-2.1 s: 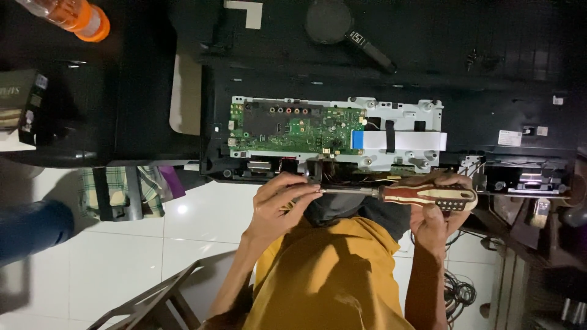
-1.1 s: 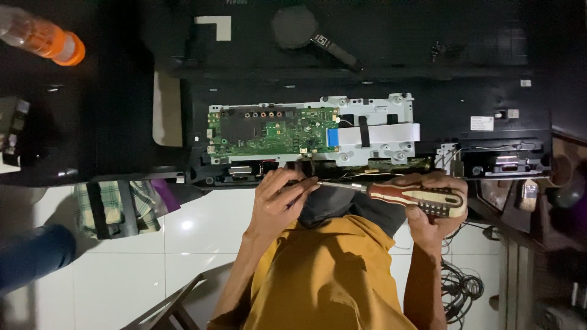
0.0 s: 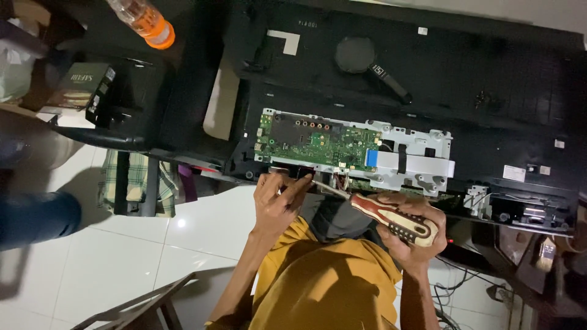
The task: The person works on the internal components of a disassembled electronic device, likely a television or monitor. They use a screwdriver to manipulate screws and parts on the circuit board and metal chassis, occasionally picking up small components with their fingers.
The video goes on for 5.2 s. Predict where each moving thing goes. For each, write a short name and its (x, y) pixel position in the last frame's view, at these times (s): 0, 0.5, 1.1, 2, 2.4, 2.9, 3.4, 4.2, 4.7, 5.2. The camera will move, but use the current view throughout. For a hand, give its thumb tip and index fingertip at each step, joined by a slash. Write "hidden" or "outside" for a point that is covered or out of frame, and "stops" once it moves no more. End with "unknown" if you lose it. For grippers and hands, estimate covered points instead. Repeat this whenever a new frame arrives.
screwdriver with stars-and-stripes handle: (378, 211) (389, 211) (402, 196) (406, 207) (372, 230) (353, 235) (356, 239) (354, 241) (362, 243) (378, 232)
small metal screw: (313, 182) (326, 179) hidden hidden hidden hidden hidden hidden hidden hidden
left hand: (306, 180)/(310, 179) (314, 180)/(320, 176) (293, 160)/(288, 152) (108, 231)/(101, 239) unknown
right hand: (365, 216)/(402, 201) (386, 219)/(424, 207) (402, 202)/(436, 198) (414, 214)/(445, 202) (410, 243)/(373, 228) (357, 266)/(351, 248) (364, 249)/(353, 244) (366, 275)/(350, 248) (359, 266)/(359, 250) (374, 245)/(394, 239)

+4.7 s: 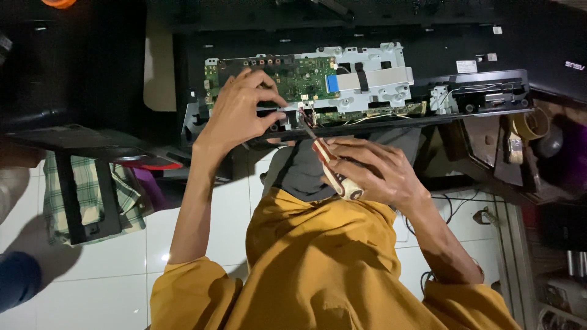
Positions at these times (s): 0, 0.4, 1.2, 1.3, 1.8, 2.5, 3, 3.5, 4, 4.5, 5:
screwdriver with stars-and-stripes handle: (327, 158) (342, 147) (357, 98) (360, 99) (381, 85) (382, 85) (385, 76) (384, 82) (375, 87) (374, 91) (372, 103)
small metal screw: hidden hidden hidden hidden hidden hidden hidden hidden (339, 37) (340, 39) (338, 54)
left hand: (280, 113)/(283, 107) (292, 115)/(298, 109) (336, 73)/(335, 68) (344, 73)/(340, 69) (377, 54)/(386, 61) (360, 43)/(355, 43) (381, 44)/(375, 47) (363, 41)/(361, 37) (340, 42)/(338, 39) (346, 45)/(345, 42) (331, 56)/(335, 50)
right hand: (332, 183)/(326, 165) (342, 164)/(357, 145) (357, 111)/(376, 100) (357, 110)/(373, 87) (374, 97)/(380, 71) (382, 94)/(379, 68) (379, 85)/(383, 58) (383, 96)/(380, 66) (370, 101)/(370, 73) (370, 102)/(369, 76) (380, 115)/(369, 91)

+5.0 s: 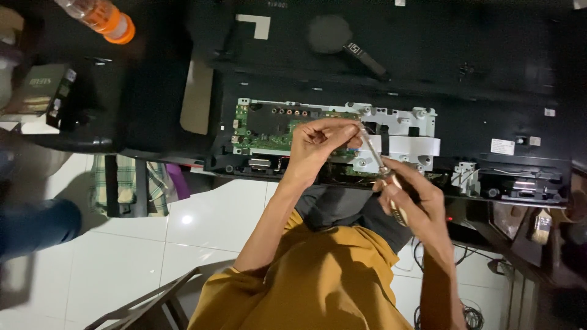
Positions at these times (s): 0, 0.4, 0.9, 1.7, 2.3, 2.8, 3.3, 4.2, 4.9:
screwdriver with stars-and-stripes handle: (386, 174) (398, 175) (389, 170) (385, 149) (332, 115) (308, 118) (309, 86) (362, 80) (379, 94)
small metal screw: (360, 126) (345, 143) (337, 147) hidden hidden hidden (281, 130) (282, 108) (298, 121)
left hand: (353, 128)/(358, 121) (344, 146)/(350, 137) (327, 152)/(336, 141) (323, 138)/(329, 134) (294, 130)/(289, 126) (282, 137)/(282, 132) (284, 135)/(279, 134) (279, 114)/(281, 109) (299, 127)/(295, 119)
right hand: (390, 188)/(386, 161) (405, 192)/(390, 161) (408, 187)/(380, 158) (418, 154)/(388, 143) (330, 118)/(341, 106) (310, 128)/(308, 107) (286, 109)/(306, 57) (379, 78)/(383, 55) (377, 97)/(416, 51)

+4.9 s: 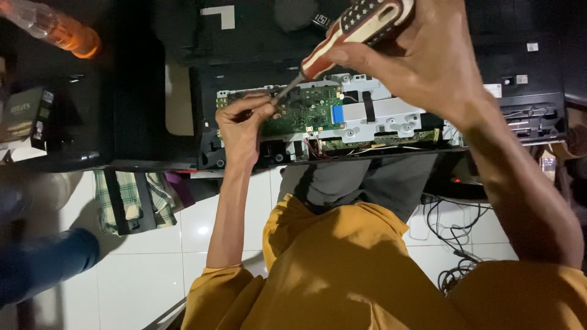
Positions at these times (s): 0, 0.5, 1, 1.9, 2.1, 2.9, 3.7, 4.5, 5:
screwdriver with stars-and-stripes handle: (334, 50) (339, 46) (315, 60) (276, 105) (274, 106) (274, 113) (270, 118) (266, 126) (270, 129)
small metal screw: (273, 102) (281, 105) (287, 117) hidden hidden hidden hidden hidden hidden
left hand: (275, 107)/(270, 100) (285, 108)/(278, 97) (295, 121)/(289, 102) (282, 138)/(284, 132) (280, 137)/(283, 133) (282, 137)/(286, 134) (287, 141)/(286, 134) stops
right hand: (332, 54)/outside (324, 57)/(351, 9) (292, 83)/(316, 28) (262, 121)/(262, 60) (261, 120)/(260, 58) (262, 124)/(260, 81) (260, 121)/(245, 88) (261, 121)/(245, 94) (260, 121)/(246, 99)

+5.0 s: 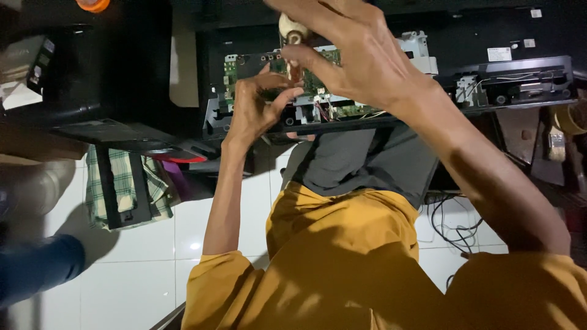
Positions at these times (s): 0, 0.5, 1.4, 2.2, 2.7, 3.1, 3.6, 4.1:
right hand: (281, 45)/(272, 2) (272, 44)/(278, 4) (283, 40)/(285, 31) (274, 43)/outside (287, 39)/(272, 0) (292, 42)/(278, 3) (269, 49)/(265, 4) (272, 50)/(271, 1)

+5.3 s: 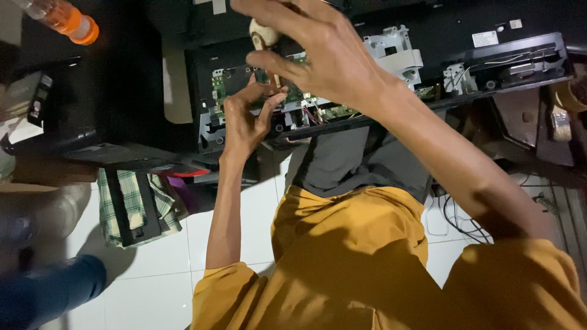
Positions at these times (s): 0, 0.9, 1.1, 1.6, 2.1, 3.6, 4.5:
left hand: (283, 93)/(286, 96) (279, 93)/(277, 91) (278, 93)/(273, 93) (281, 95)/(277, 94) (286, 96)/(279, 93) (214, 93)/(211, 64) (217, 107)/(211, 66)
right hand: (252, 56)/(243, 7) (249, 66)/(238, 9) (247, 61)/(234, 15) (240, 67)/(233, 19) (249, 64)/(235, 14) (259, 60)/(253, 7) (273, 62)/(257, 1)

